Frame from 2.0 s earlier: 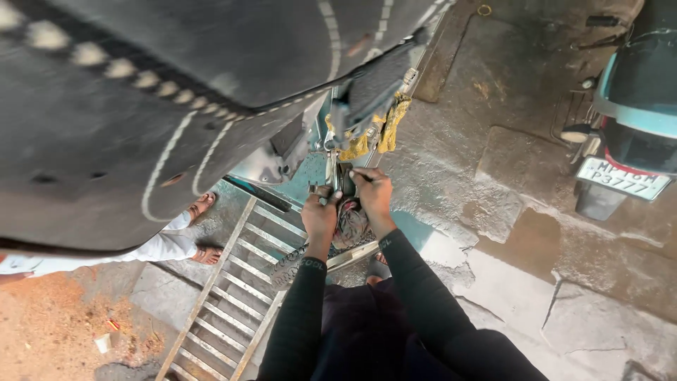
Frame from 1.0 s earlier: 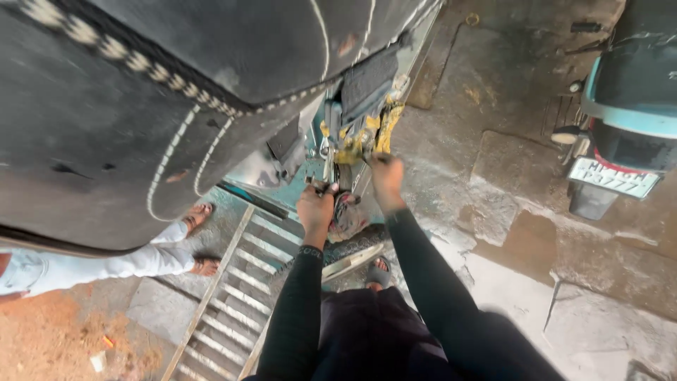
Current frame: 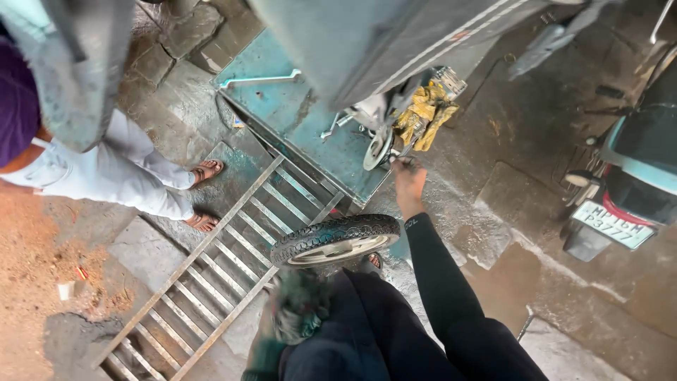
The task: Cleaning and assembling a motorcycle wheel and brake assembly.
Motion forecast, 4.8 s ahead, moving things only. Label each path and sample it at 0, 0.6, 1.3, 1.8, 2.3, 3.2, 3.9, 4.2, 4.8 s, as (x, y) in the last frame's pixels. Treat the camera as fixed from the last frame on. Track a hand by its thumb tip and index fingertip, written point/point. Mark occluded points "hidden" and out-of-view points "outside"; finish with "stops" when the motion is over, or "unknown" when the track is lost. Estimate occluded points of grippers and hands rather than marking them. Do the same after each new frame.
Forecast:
dirty brownish-pink rag: (300, 305) (269, 312) (285, 282) (304, 246) (360, 218) (359, 180) (366, 185) (360, 206) (347, 201)
round metal drum brake plate with shoes: (379, 149) (379, 149) (379, 149) (379, 149) (379, 149) (383, 146) (364, 155) (372, 165) (362, 164)
small dark piece of sandpaper: (402, 161) (399, 166) (405, 162) (408, 164) (374, 224) (471, 304) (421, 223) (387, 187) (392, 168)
left hand: (284, 285)/(288, 275) (258, 289)/(260, 277) (298, 261)/(279, 256) (317, 229)/(312, 222) (370, 197)/(361, 193) (376, 150)/(369, 161) (357, 144)/(349, 150) (365, 178)/(360, 166) (342, 190)/(337, 182)
right hand: (392, 159)/(396, 159) (392, 160)/(396, 162) (395, 157)/(396, 155) (403, 160)/(403, 157) (373, 229)/(368, 223) (486, 301)/(472, 295) (420, 224)/(417, 213) (385, 185)/(381, 184) (389, 163)/(385, 167)

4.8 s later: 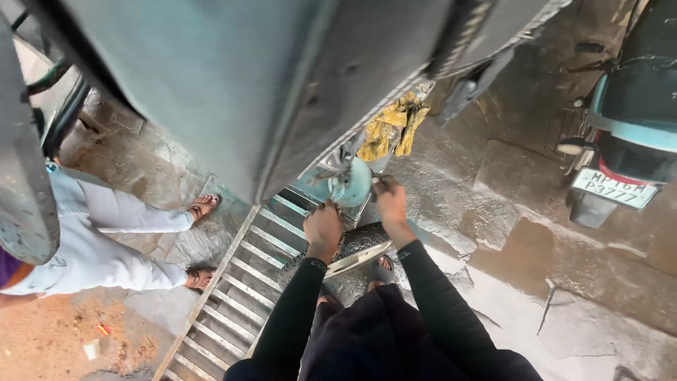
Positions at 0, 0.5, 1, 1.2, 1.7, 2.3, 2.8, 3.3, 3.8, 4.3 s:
dirty brownish-pink rag: (341, 224) (339, 231) (343, 234) (338, 242) (330, 224) (336, 225) stops
round metal drum brake plate with shoes: (350, 182) (339, 196) (334, 188) (334, 183) (334, 183) (341, 183) stops
small dark piece of sandpaper: (379, 183) (352, 190) (352, 178) (357, 178) (353, 179) (355, 171) stops
left hand: (335, 212)/(328, 206) (340, 202)/(318, 192) (338, 206)/(317, 195) (347, 206)/(308, 182) (342, 202)/(327, 180) (346, 204)/(332, 183) (347, 201)/(331, 176) (347, 203)/(332, 187) (346, 204)/(331, 182) (347, 203)/(330, 182)
right hand: (375, 179)/(372, 183) (349, 186)/(347, 180) (345, 180)/(345, 169) (346, 181)/(347, 169) (342, 179)/(344, 171) (347, 172)/(347, 170) (345, 168)/(348, 166) stops

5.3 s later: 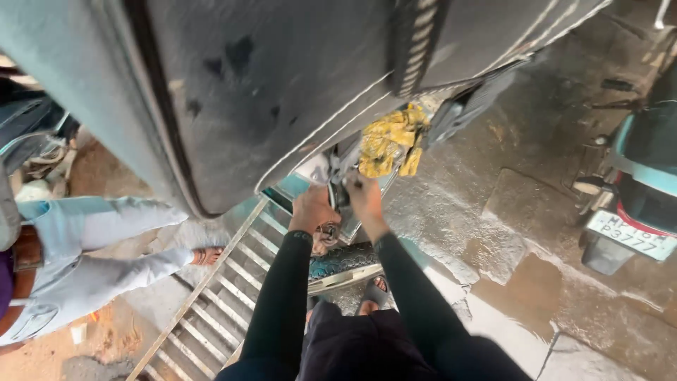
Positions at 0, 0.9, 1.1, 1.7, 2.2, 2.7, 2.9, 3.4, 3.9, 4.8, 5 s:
dirty brownish-pink rag: (326, 236) (327, 232) (327, 231) (324, 228) (322, 219) (324, 221) (321, 221) (316, 222) (321, 245) (335, 237) (336, 235)
left hand: (339, 218)/(332, 196) (338, 217)/(327, 188) (339, 211)/(329, 182) (338, 207)/(329, 190) (335, 201)/(323, 184) (336, 202)/(327, 195) (335, 201)/(325, 184) (334, 198)/(314, 190) (328, 216)/(320, 182) (335, 209)/(327, 187) (335, 205)/(328, 186)

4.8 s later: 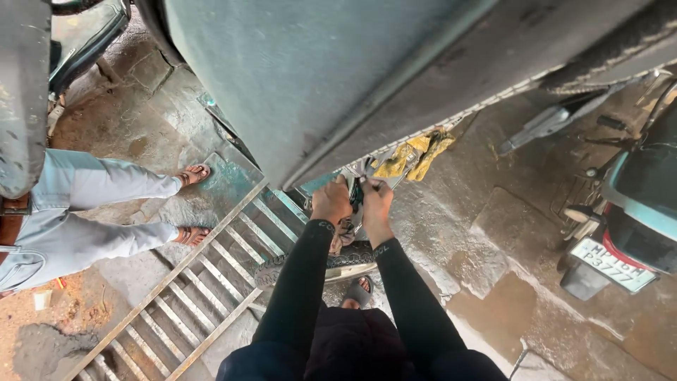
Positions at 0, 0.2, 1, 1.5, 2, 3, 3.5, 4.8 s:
dirty brownish-pink rag: (342, 234) (343, 232) (342, 234) (339, 233) (336, 237) (345, 250) (343, 250) (329, 233)
small dark piece of sandpaper: (371, 184) (373, 173) (375, 179) (378, 179) (373, 185) (373, 191) (376, 194) (378, 205)
left hand: (345, 206)/(339, 183) (346, 202)/(340, 182) (345, 201)/(341, 181) (344, 201)/(340, 187) (340, 208)/(336, 182) (345, 224)/(340, 194) (349, 231)/(341, 195) (333, 214)/(343, 184)
right hand: (364, 175)/(366, 175) (364, 175)/(365, 172) (368, 171)/(371, 172) (369, 179)/(370, 179) (366, 184)/(370, 183) (366, 190)/(373, 189) (369, 190)/(370, 193) (373, 202)/(377, 201)

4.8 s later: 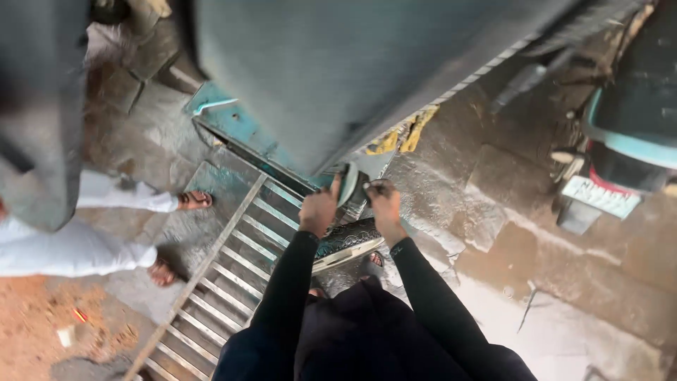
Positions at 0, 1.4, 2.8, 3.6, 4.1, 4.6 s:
dirty brownish-pink rag: (331, 225) (344, 237) (342, 236) (348, 239) (345, 241) (342, 241)
left hand: (331, 207)/(335, 175) (345, 202)/(346, 197) (346, 208)/(341, 194) (347, 210)/(339, 198) (349, 210)/(339, 189) (351, 214)/(334, 180)
right hand: (368, 186)/(372, 185) (367, 178)/(368, 178) (365, 181)/(366, 177) (363, 176)/(362, 173) (365, 174)/(366, 172) (365, 176)/(368, 174)

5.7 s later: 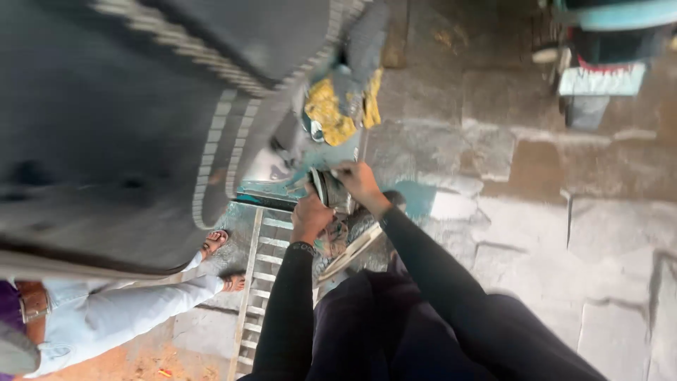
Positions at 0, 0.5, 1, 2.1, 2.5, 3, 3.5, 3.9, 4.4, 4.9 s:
dirty brownish-pink rag: (333, 237) (331, 243) (329, 247) (327, 231) (329, 226) (332, 218) (333, 218) (330, 218) (331, 214) (327, 232)
round metal drum brake plate with shoes: (323, 187) (322, 190) (324, 194) (326, 182) (326, 182) (331, 175) (331, 175) (331, 175) (327, 173) (324, 184)
small dark piece of sandpaper: (338, 171) (335, 167) (340, 182) (342, 174) (333, 179) (335, 172) (336, 172) (337, 186) (332, 166) (349, 157)
left hand: (334, 211)/(305, 185) (331, 213)/(308, 194) (332, 215)/(305, 190) (326, 200)/(318, 190) (324, 197)/(318, 188) (327, 194)/(319, 182) (327, 187)/(319, 175) (329, 183)/(327, 183) (324, 192)/(316, 181) (328, 204)/(307, 185)
right hand: (333, 170)/(335, 166) (329, 171)/(329, 170) (333, 180)/(333, 177) (335, 174)/(340, 171) (329, 174)/(333, 171) (331, 172)/(332, 169) (328, 171)/(331, 169) (330, 178)/(328, 172) (330, 167)/(332, 163) (347, 152)/(347, 150)

